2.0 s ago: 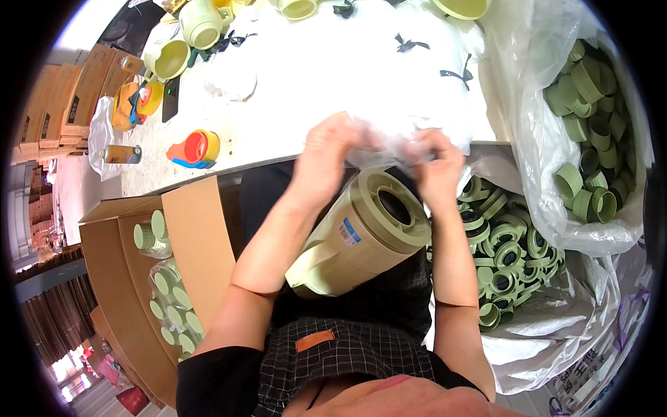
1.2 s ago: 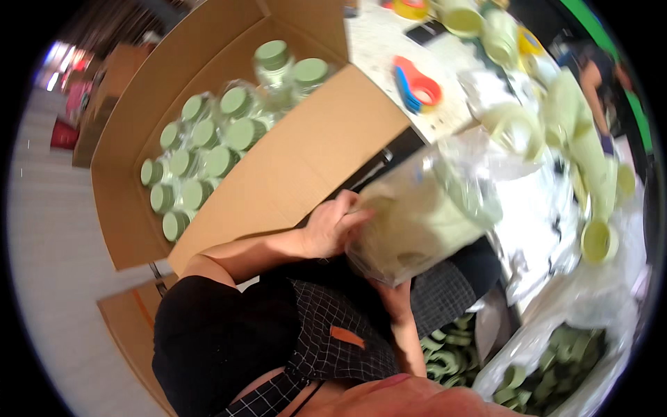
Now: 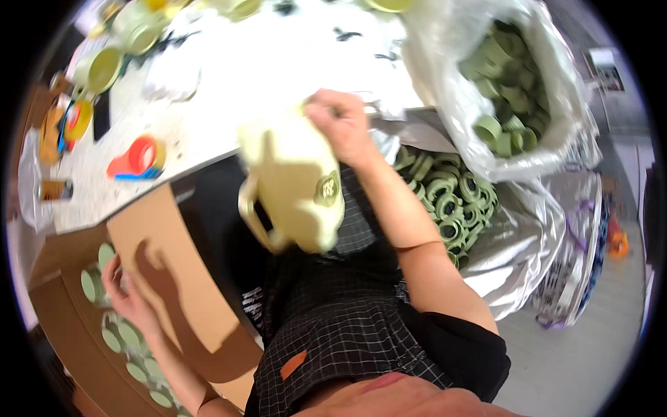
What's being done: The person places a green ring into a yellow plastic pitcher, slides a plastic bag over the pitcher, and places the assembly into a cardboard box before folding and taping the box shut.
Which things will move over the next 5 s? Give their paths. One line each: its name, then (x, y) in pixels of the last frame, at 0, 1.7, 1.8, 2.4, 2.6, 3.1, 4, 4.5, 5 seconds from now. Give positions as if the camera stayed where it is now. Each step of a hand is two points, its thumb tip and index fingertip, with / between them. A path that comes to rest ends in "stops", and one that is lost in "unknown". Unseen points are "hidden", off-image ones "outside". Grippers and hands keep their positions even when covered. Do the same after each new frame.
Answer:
yellow-green plastic pitcher: (294, 182) (227, 201) (245, 209) (310, 204) (328, 196) (331, 195) (346, 221) (352, 223) (335, 231)
green base ring: hidden hidden hidden (396, 193) (379, 196) (388, 187) (381, 191) (389, 197) (382, 192)
left hand: (128, 277)/(115, 262) (212, 126)/(236, 114) (225, 127)/(256, 117) (300, 217)/(281, 187) (323, 213)/(333, 172) (331, 220)/(336, 171) (320, 241)/(313, 215) (346, 256)/(339, 219) (294, 91)/(289, 94)
right hand: (303, 116)/(309, 118) (377, 196)/(384, 183) (377, 188)/(382, 180) (413, 189)/(408, 186) (392, 186)/(393, 178) (388, 193)/(386, 183) (391, 223)/(376, 180) (400, 167)/(359, 148) (376, 189)/(353, 149)

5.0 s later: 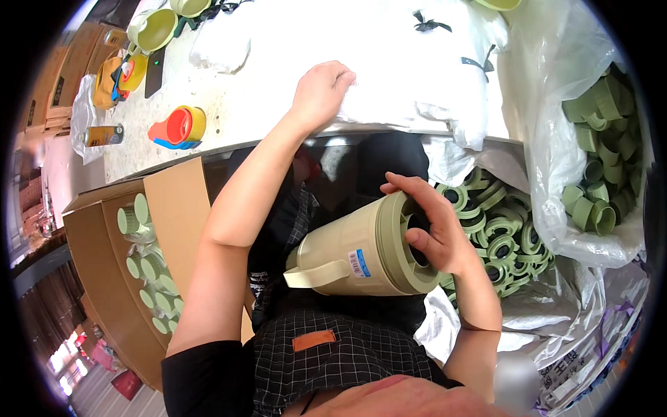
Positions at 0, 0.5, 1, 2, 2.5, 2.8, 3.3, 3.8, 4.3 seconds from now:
yellow-green plastic pitcher: (360, 250) (361, 233) (361, 233) (113, 238) (118, 247) (118, 247) (118, 247) hidden hidden
green base ring: (410, 242) (406, 226) (406, 226) hidden hidden hidden hidden hidden hidden
clear plastic bag: (370, 104) (412, 150) (378, 168) (121, 240) (126, 251) (126, 251) (126, 251) hidden hidden
cardboard box of pitchers: (151, 266) (151, 266) (151, 266) (151, 266) (151, 266) (151, 312) (140, 321) (161, 333) (187, 323)
left hand: (353, 81)/(348, 83) (398, 118)/(403, 132) (336, 146)/(331, 135) (116, 251)/(123, 251) (210, 256)/(186, 239) (212, 300)/(193, 282) (152, 281)/(145, 277) (167, 340)/(148, 330) (165, 366)/(162, 372)
right hand: (399, 240)/(393, 178) (428, 139)/(428, 122) (454, 171)/(454, 163) (203, 297)/(178, 276) (347, 204)/(345, 188) (280, 173)/(274, 157) (330, 192)/(326, 184) (199, 280)/(170, 273) (166, 288)/(144, 279)

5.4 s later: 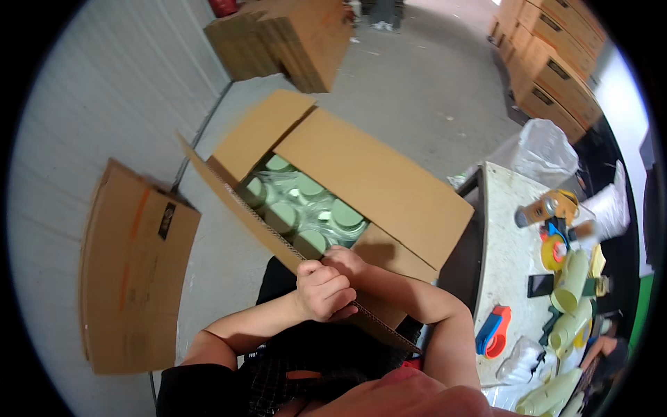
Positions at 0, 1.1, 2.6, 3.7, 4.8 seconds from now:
cardboard box of pitchers: (328, 208) (326, 209) (396, 73) stops
empty cardboard box: (135, 271) (135, 271) (135, 271) (138, 297) (289, 59)
left hand: (357, 307)/(349, 295) (301, 199)/(283, 175) (173, 264)/(163, 263) (126, 335)/(122, 334) (171, 48)/(167, 43)
right hand: (323, 277)/(328, 272) (358, 309)/(369, 276) (387, 287)/(379, 292) (132, 302)/(138, 300) (442, 101)/(458, 36)

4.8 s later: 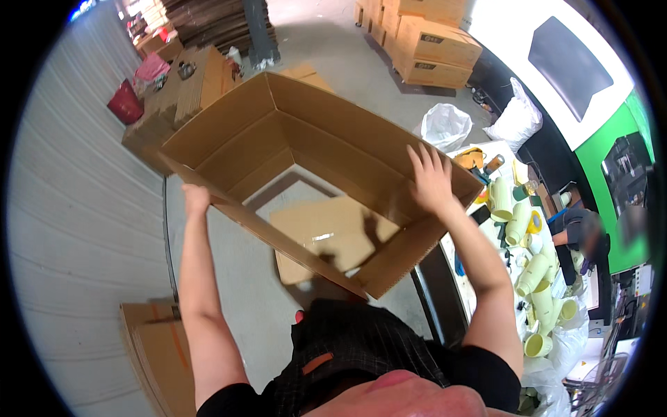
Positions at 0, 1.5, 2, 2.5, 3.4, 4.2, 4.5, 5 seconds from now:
empty cardboard box: (318, 182) (371, 206) (356, 229) (353, 227) (351, 231) (346, 255) (333, 257) (333, 262)
orange and blue tape dispenser: (460, 265) (460, 265) (478, 279) (372, 218) (305, 170) (458, 286) (469, 269) (473, 254)
left hand: (199, 184)/(188, 178) (360, 219)/(367, 195) (342, 226)/(349, 197) (340, 216)/(338, 194) (276, 169)/(272, 172) (284, 149)/(268, 149) (274, 149)/(257, 153) (266, 165)/(250, 172)
right hand: (412, 188)/(413, 150) (420, 155)/(438, 136) (469, 279)/(481, 283) (396, 212)/(400, 213) (310, 164)/(309, 155) (461, 296)/(462, 276) (464, 277)/(476, 263) (464, 261)/(471, 258)

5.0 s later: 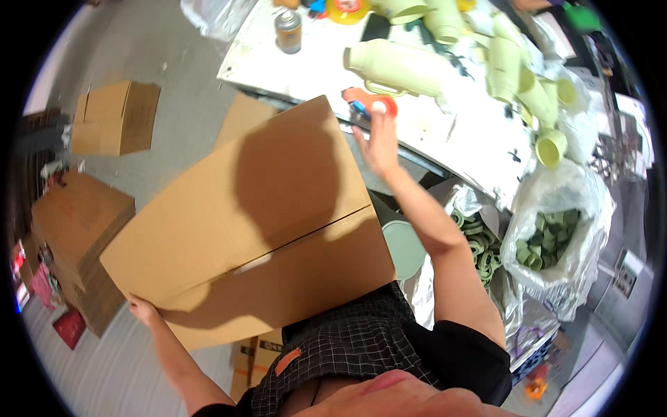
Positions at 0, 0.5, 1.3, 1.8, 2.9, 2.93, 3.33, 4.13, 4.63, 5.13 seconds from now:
empty cardboard box: (255, 229) (207, 271) (248, 177) (228, 145) (390, 152) stops
white sack of green rings: (474, 245) (474, 245) (474, 245) (474, 245) (455, 271) (451, 267) (455, 267) (478, 285) (467, 277) (482, 274)
left hand: (130, 282)/(135, 291) (160, 382)/(159, 364) (292, 230)/(274, 209) (301, 194)/(284, 189) (450, 225)/(447, 221) (448, 225)/(446, 221) (455, 237)/(454, 235) (454, 265)/(456, 267) (450, 255)/(450, 255) (470, 236)/(474, 238)
right hand: (365, 130)/(372, 117) (327, 279)/(332, 244) (402, 248)/(403, 246) (430, 209)/(429, 208) (417, 218)/(425, 222) (415, 214)/(422, 218) (435, 230)/(431, 228) (449, 282)/(453, 279) (420, 285)/(418, 286) (432, 287)/(432, 283)

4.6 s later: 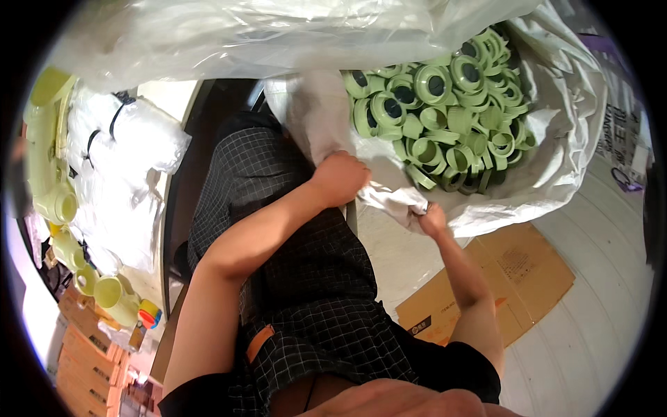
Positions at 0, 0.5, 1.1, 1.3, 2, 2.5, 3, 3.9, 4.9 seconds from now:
empty cardboard box: (167, 349) (167, 349) (167, 349) (167, 349) (167, 349) (167, 349) (250, 378) (241, 364) (182, 378)
white sack of green rings: (443, 125) (381, 204) (409, 133) (411, 139) (393, 131) stops
yellow-green plastic pitcher: (118, 300) (118, 300) (118, 300) (118, 300) (118, 300) (118, 300) (118, 300) (118, 300) (213, 298)
left hand: (354, 181)/(355, 180) (251, 242)/(252, 241) (277, 156)/(283, 140) (294, 171)/(299, 149) (276, 181)/(275, 175) (201, 366)/(191, 384) (261, 393)/(250, 394) (248, 334)/(242, 341) (203, 309)/(184, 297)
right hand: (414, 209)/(417, 206) (371, 276)/(369, 267) (355, 196)/(356, 185) (338, 199)/(344, 187) (234, 160)/(223, 143) (172, 140)/(158, 120) (192, 360)/(177, 380) (189, 314)/(169, 306) (182, 290)/(165, 277)

